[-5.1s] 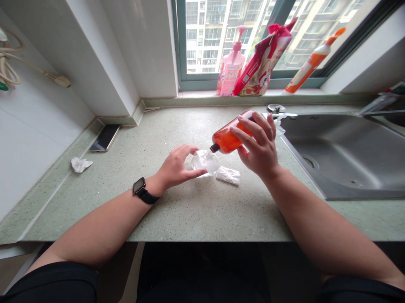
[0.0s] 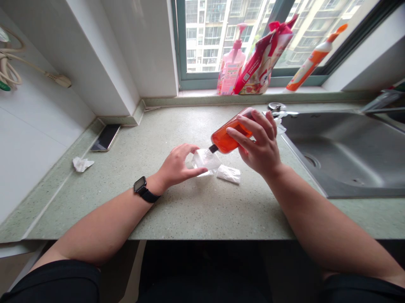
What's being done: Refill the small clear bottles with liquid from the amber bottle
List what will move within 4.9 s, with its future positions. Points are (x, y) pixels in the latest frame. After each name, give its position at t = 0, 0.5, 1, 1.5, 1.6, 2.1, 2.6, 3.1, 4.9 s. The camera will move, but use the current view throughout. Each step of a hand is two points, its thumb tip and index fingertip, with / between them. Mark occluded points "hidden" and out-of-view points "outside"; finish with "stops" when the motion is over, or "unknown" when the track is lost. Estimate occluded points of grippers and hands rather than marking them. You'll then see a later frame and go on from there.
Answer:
amber bottle: (232, 132) (232, 132) (232, 132) (231, 132) (231, 132) (231, 135) (231, 136) (233, 132) (250, 135)
right hand: (240, 140)/(228, 130) (238, 141)/(226, 130) (236, 141)/(226, 131) (235, 141)/(225, 131) (236, 141)/(225, 131) (238, 141)/(227, 129) (238, 142)/(227, 128) (237, 142)/(238, 118) (252, 143)/(261, 126)

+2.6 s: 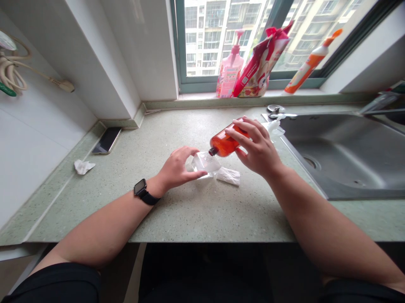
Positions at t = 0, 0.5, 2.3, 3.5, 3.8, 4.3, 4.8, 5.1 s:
amber bottle: (230, 139) (231, 135) (248, 138) stops
folded white tissue: (228, 177) (228, 177) (228, 177) (230, 172) (229, 151) (225, 162) (224, 168) (225, 167)
left hand: (206, 174)/(201, 155) (206, 174)/(200, 155) (204, 173)/(200, 155) (204, 174)/(200, 155) (206, 175)/(201, 156) (208, 181)/(204, 158) (209, 185)/(206, 160) (210, 185)/(207, 160)
right hand: (237, 145)/(225, 130) (236, 144)/(236, 121) (251, 145)/(259, 129) (228, 174)/(236, 171) (226, 153)/(228, 154) (220, 163)/(212, 162) (218, 169)/(209, 169) (218, 168)/(212, 168)

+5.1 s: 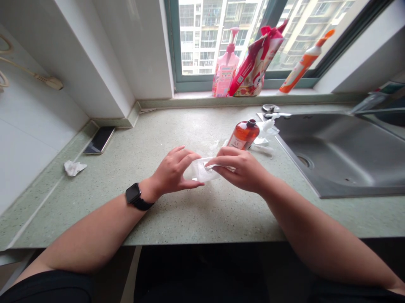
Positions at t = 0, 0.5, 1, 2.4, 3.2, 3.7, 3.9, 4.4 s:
folded white tissue: (220, 167) (217, 160) (220, 163) (217, 157) (223, 168) (232, 167) (233, 177) (230, 177)
left hand: (205, 185)/(202, 160) (205, 183)/(200, 159) (205, 181)/(199, 158) (203, 182)/(199, 157) (203, 180)/(197, 157) (202, 178)/(196, 157) (201, 178)/(196, 157) (199, 176)/(195, 156)
right hand: (213, 168)/(206, 168) (213, 163)/(209, 166) (213, 159)/(213, 168) (214, 157)/(208, 157) (214, 164)/(222, 173) (228, 166)/(232, 166) (228, 175)/(231, 175) (250, 155)/(248, 156)

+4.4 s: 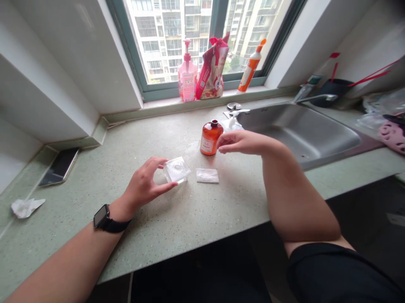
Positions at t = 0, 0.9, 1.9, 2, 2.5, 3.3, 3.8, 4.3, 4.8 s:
white pump cap with tube: hidden (239, 132) (198, 151) (199, 151) (187, 160) (178, 166) stops
right hand: (217, 153)/(218, 154) (238, 140)/(241, 137) (197, 156)/(199, 150) (198, 157)/(199, 150) (186, 168)/(185, 159) (183, 172)/(176, 156) (187, 170)/(179, 152) (189, 163)/(180, 149) (193, 150)/(183, 148)

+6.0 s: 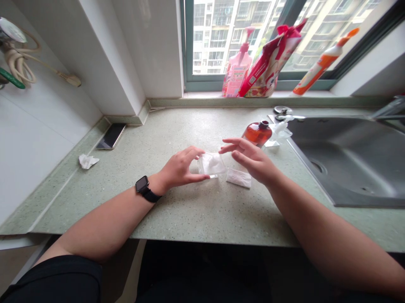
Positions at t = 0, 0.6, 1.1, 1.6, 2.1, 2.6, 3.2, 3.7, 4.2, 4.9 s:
amber bottle: (255, 137) (255, 137) (255, 137) (255, 137) (255, 137) (255, 137) (255, 137) (255, 137) (232, 146) (209, 157)
small clear square bottle: (211, 166) (209, 166) (208, 165) (222, 164) (356, 128) (309, 146) (298, 147) stops
white pump cap with tube: (216, 159) (218, 161) (217, 159) (227, 156) (353, 106) (310, 135) (302, 141) stops
left hand: (210, 179)/(207, 157) (212, 180)/(208, 157) (212, 179)/(206, 157) (213, 185)/(208, 154) (207, 168)/(209, 155) (207, 167)/(207, 156) (207, 168)/(208, 157) (207, 169)/(208, 156) (209, 171)/(207, 146) (209, 172)/(207, 149)
right hand: (230, 155)/(222, 143) (215, 168)/(217, 149) (214, 164)/(218, 153) (221, 163)/(230, 144) (334, 114)/(359, 87) (297, 139)/(300, 125) (295, 132)/(302, 121) (246, 141)/(266, 114) (231, 157)/(247, 121) (251, 139)/(252, 118)

